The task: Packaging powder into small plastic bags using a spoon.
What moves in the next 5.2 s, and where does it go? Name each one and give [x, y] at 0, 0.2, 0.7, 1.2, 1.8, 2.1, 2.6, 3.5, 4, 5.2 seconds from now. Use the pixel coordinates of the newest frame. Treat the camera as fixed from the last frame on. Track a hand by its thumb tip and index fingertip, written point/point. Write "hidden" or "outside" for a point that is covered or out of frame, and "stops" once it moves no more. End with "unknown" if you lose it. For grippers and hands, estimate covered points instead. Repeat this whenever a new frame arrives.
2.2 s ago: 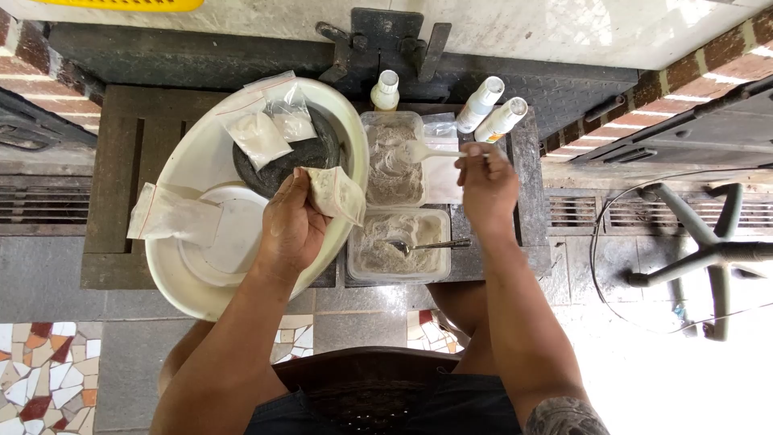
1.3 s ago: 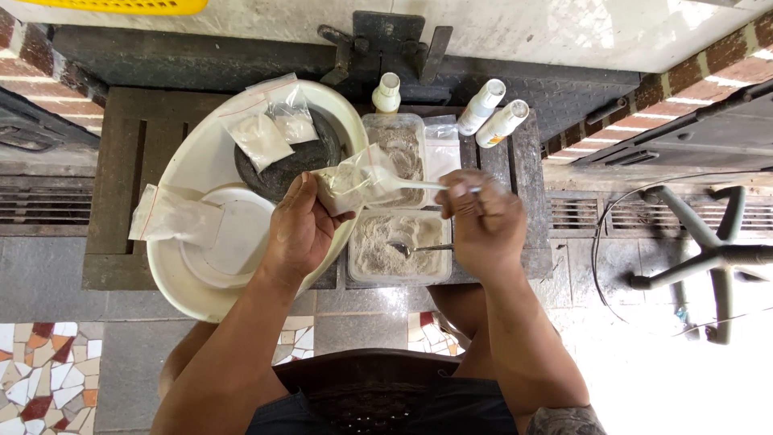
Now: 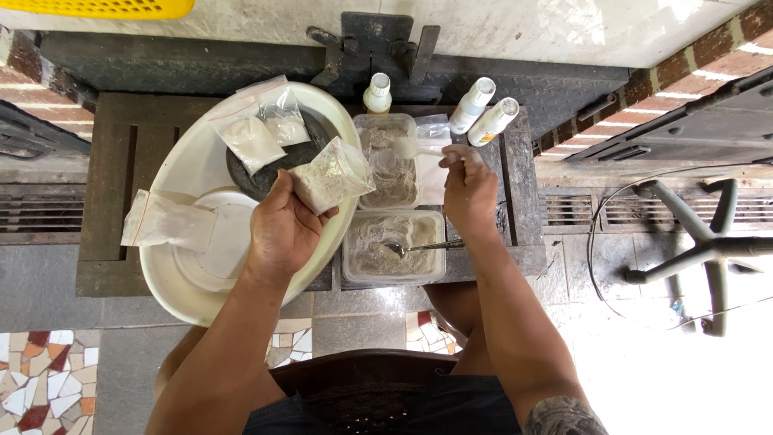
white plastic spoon: [423, 151] [420, 158] [432, 151] [435, 163] [405, 180] [431, 150] [403, 163] [415, 159] [418, 177] [420, 165]
left hand: [277, 170]/[313, 167] [277, 172]/[312, 168] [280, 173]/[311, 166] [287, 181]/[310, 177] [291, 173]/[321, 173] [294, 170]/[311, 169] [303, 171]/[311, 166] [278, 167]/[307, 173] [299, 172]/[311, 170] [277, 169]/[313, 169]
right hand: [459, 157]/[444, 153] [447, 161]/[435, 160] [484, 150]/[463, 152] [510, 155]/[483, 163] [459, 187]/[436, 192] [492, 154]/[472, 154] [434, 170]/[421, 165] [453, 163]/[437, 160] [442, 173]/[432, 172] [437, 165]/[431, 164]

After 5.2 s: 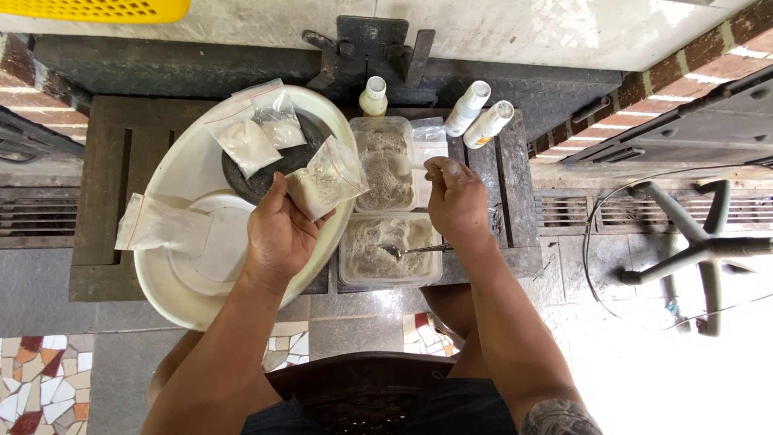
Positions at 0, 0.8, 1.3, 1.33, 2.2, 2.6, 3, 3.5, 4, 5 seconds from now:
white plastic spoon: [415, 168] [435, 157] [432, 172] [431, 172] [430, 156] [414, 160] [413, 165] [439, 153] [411, 178] [410, 161]
left hand: [273, 174]/[309, 173] [272, 172]/[312, 174] [272, 172]/[316, 177] [272, 171]/[317, 177] [260, 169]/[309, 173] [252, 163]/[301, 169] [255, 163]/[301, 169] [262, 166]/[307, 169] [272, 171]/[319, 172] [249, 162]/[299, 168]
right hand: [433, 169]/[426, 167] [494, 153]/[472, 156] [509, 163]/[483, 169] [506, 163]/[481, 170] [501, 171]/[475, 171] [450, 166]/[436, 159] [441, 167]/[429, 166] [506, 150]/[480, 151] [463, 180]/[446, 192] [448, 169]/[431, 163]

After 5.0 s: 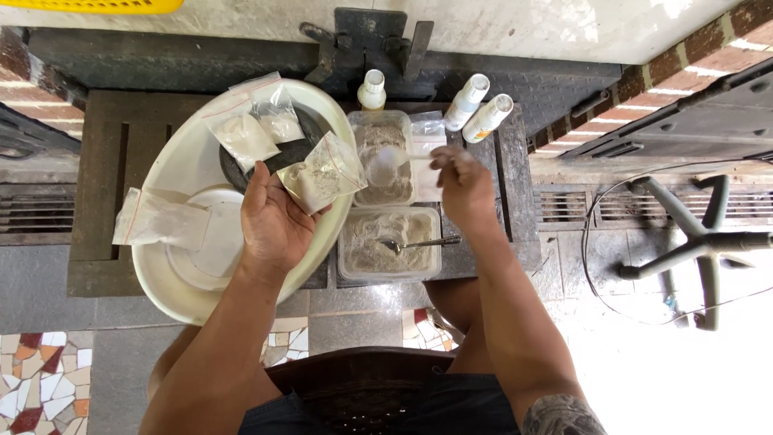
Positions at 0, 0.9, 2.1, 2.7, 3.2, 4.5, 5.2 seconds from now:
white plastic spoon: [409, 157] [404, 186] [398, 194] [398, 184] [396, 177] stops
right hand: [448, 164]/[431, 159] [413, 178]/[414, 181] [402, 185]/[398, 192] [412, 177]/[405, 179] [419, 170]/[411, 178] [411, 170]/[408, 172] [408, 178]/[408, 175]

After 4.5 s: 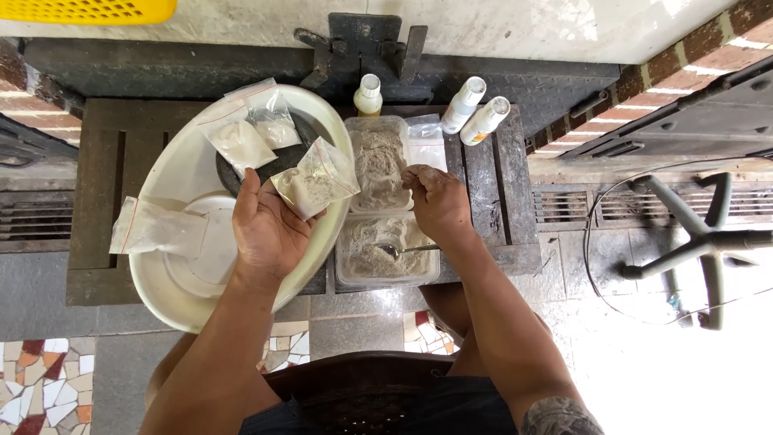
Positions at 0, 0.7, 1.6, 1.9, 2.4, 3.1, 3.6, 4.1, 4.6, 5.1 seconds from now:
white plastic spoon: [397, 182] [395, 177] [389, 169] [392, 174] [390, 167] [392, 158] [389, 170] [396, 171] [395, 177] [406, 164]
right hand: [407, 172]/[404, 174] [404, 180]/[404, 177] [400, 182]/[394, 178] [403, 180]/[394, 178] [405, 177]/[398, 173] [413, 170]/[404, 166] [402, 179]/[394, 176] [415, 174]/[407, 172] [413, 175]/[407, 174] [424, 168]/[418, 166]

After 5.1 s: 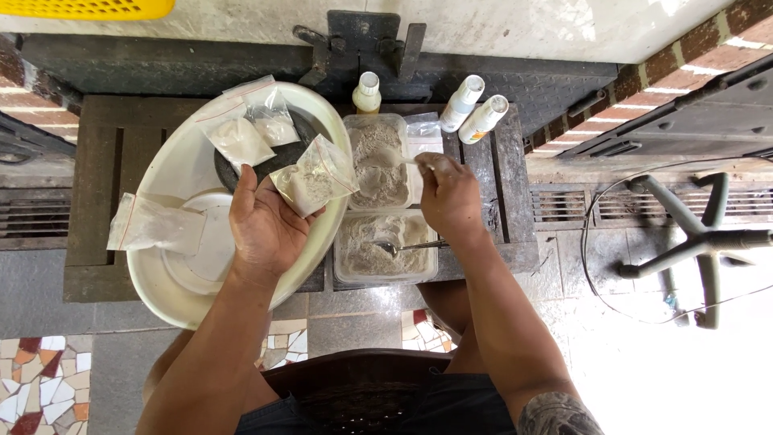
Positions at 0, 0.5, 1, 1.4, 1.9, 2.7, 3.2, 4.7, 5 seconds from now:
small clear zip bag of powder: [315, 176] [316, 176] [318, 177] [320, 176] [324, 173] [331, 180] [337, 185] [320, 175] [319, 175]
white plastic spoon: [405, 162] [406, 160] [413, 156] [408, 162] [421, 154] [419, 160] [379, 192] [400, 161] [403, 158]
left hand: [234, 154]/[290, 168] [234, 156]/[290, 170] [236, 158]/[292, 169] [239, 160]/[293, 168] [267, 169]/[302, 168] [274, 172]/[308, 170] [284, 178]/[322, 176] [264, 173]/[304, 169] [263, 171]/[305, 169]
right hand: [423, 166]/[417, 164] [424, 164]/[418, 161] [440, 162]/[430, 158] [426, 164]/[420, 160] [458, 156]/[446, 152] [480, 156]/[465, 160] [409, 203]/[391, 204] [436, 164]/[425, 159] [430, 162]/[424, 158]

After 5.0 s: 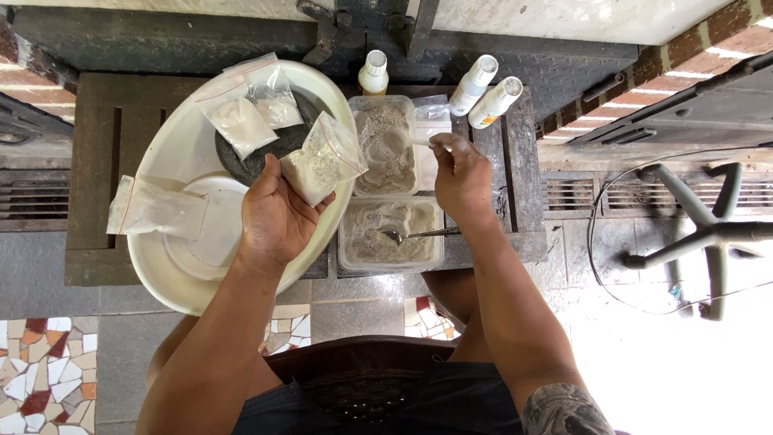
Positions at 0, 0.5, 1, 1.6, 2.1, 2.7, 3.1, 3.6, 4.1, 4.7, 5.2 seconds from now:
small clear zip bag of powder: [324, 160] [325, 160] [326, 161] [334, 166] [340, 171] [319, 155] [318, 157] [315, 156] [316, 155] [332, 162] [335, 167]
white plastic spoon: [411, 143] [412, 143] [432, 135] [431, 143] [387, 171] [400, 151] [414, 140] [413, 143] [414, 142] [433, 137] [406, 155]
left hand: [266, 154]/[309, 152] [264, 154]/[310, 154] [267, 154]/[309, 155] [272, 160]/[314, 162] [279, 158]/[323, 161] [252, 149]/[302, 146] [253, 152]/[302, 146] [250, 148]/[300, 146] [250, 147]/[300, 146] [265, 152]/[314, 153] [270, 152]/[318, 155]
right hand: [439, 146]/[432, 143] [444, 145]/[432, 141] [475, 137]/[460, 133] [497, 139]/[480, 142] [429, 183]/[410, 187] [432, 152]/[425, 148] [442, 148]/[437, 143] [434, 150]/[427, 145] [440, 149]/[432, 143] [506, 142]/[485, 143] [462, 163]/[443, 166]

